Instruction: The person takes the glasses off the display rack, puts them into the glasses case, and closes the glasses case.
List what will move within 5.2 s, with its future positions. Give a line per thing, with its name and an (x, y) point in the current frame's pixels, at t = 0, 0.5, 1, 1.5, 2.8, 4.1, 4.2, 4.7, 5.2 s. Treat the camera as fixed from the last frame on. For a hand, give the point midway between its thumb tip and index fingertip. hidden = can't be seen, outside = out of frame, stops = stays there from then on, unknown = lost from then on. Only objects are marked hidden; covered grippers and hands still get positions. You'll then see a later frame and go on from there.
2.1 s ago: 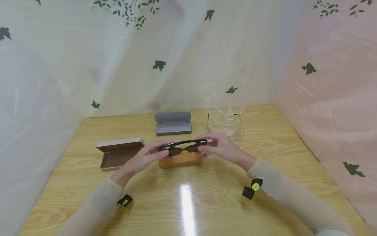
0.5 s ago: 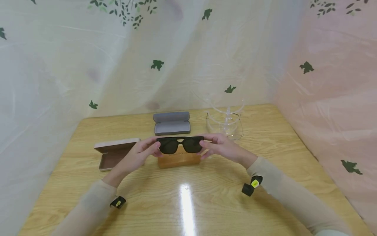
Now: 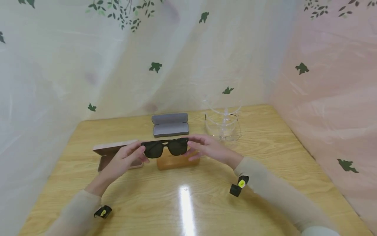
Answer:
black sunglasses: (166, 147) (144, 155) (121, 160) stops
left hand: (147, 148) (126, 158) (102, 160) (97, 160) (101, 159) (101, 161) (99, 159) (96, 149) (97, 149)
right hand: (184, 142) (164, 146) (143, 151) (138, 151) (138, 152) (138, 151) (140, 148) (138, 141) (135, 145)

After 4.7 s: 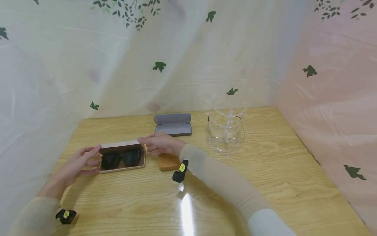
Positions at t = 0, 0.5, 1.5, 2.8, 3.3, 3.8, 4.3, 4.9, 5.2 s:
left hand: (98, 148) (99, 148) (99, 151) (102, 162) (101, 162) (113, 148) (153, 138) (198, 133) (205, 127)
right hand: (141, 141) (138, 145) (139, 147) (140, 152) (141, 151) (152, 145) (186, 139) (233, 133) (249, 128)

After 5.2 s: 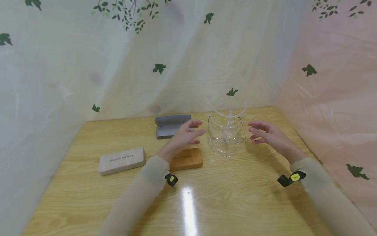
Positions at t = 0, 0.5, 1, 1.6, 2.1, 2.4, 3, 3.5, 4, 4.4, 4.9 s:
thin metal-frame eyeglasses: (227, 136) (227, 136) (226, 137) (225, 136) (225, 136) (227, 136) (223, 148) (219, 160) (211, 165) (202, 163) (191, 155)
left hand: (205, 127) (212, 126) (212, 130) (212, 132) (211, 133) (212, 132) (209, 144) (204, 151) (196, 154) (188, 155) (177, 147)
right hand: (249, 128) (248, 131) (244, 133) (243, 134) (244, 133) (246, 133) (243, 142) (239, 151) (232, 152) (222, 148) (211, 143)

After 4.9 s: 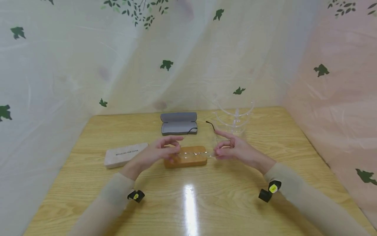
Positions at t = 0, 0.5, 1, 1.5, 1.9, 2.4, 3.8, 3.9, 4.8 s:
thin metal-frame eyeglasses: (196, 153) (190, 149) (190, 150) (189, 148) (189, 147) (192, 149) stops
right hand: (217, 141) (212, 135) (211, 136) (210, 134) (210, 134) (213, 133) (213, 136) (213, 136) (211, 139)

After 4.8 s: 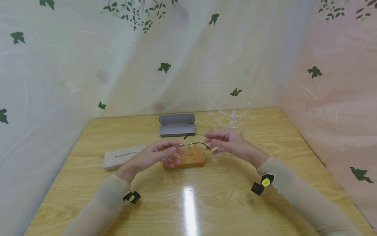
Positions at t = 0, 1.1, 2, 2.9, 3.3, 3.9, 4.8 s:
thin metal-frame eyeglasses: (191, 147) (191, 140) (183, 136) (179, 125) (178, 124) (178, 122) (178, 130)
left hand: (180, 148) (176, 142) (170, 134) (166, 125) (164, 123) (165, 120) (164, 127)
right hand: (208, 139) (207, 136) (200, 131) (198, 124) (195, 123) (194, 122) (194, 128)

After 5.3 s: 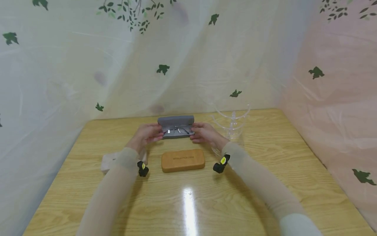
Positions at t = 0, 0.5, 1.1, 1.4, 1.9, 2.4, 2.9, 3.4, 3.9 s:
right hand: (193, 127) (193, 123) (192, 118) (190, 118) (189, 117) (188, 119) (189, 122) (187, 128) (188, 128)

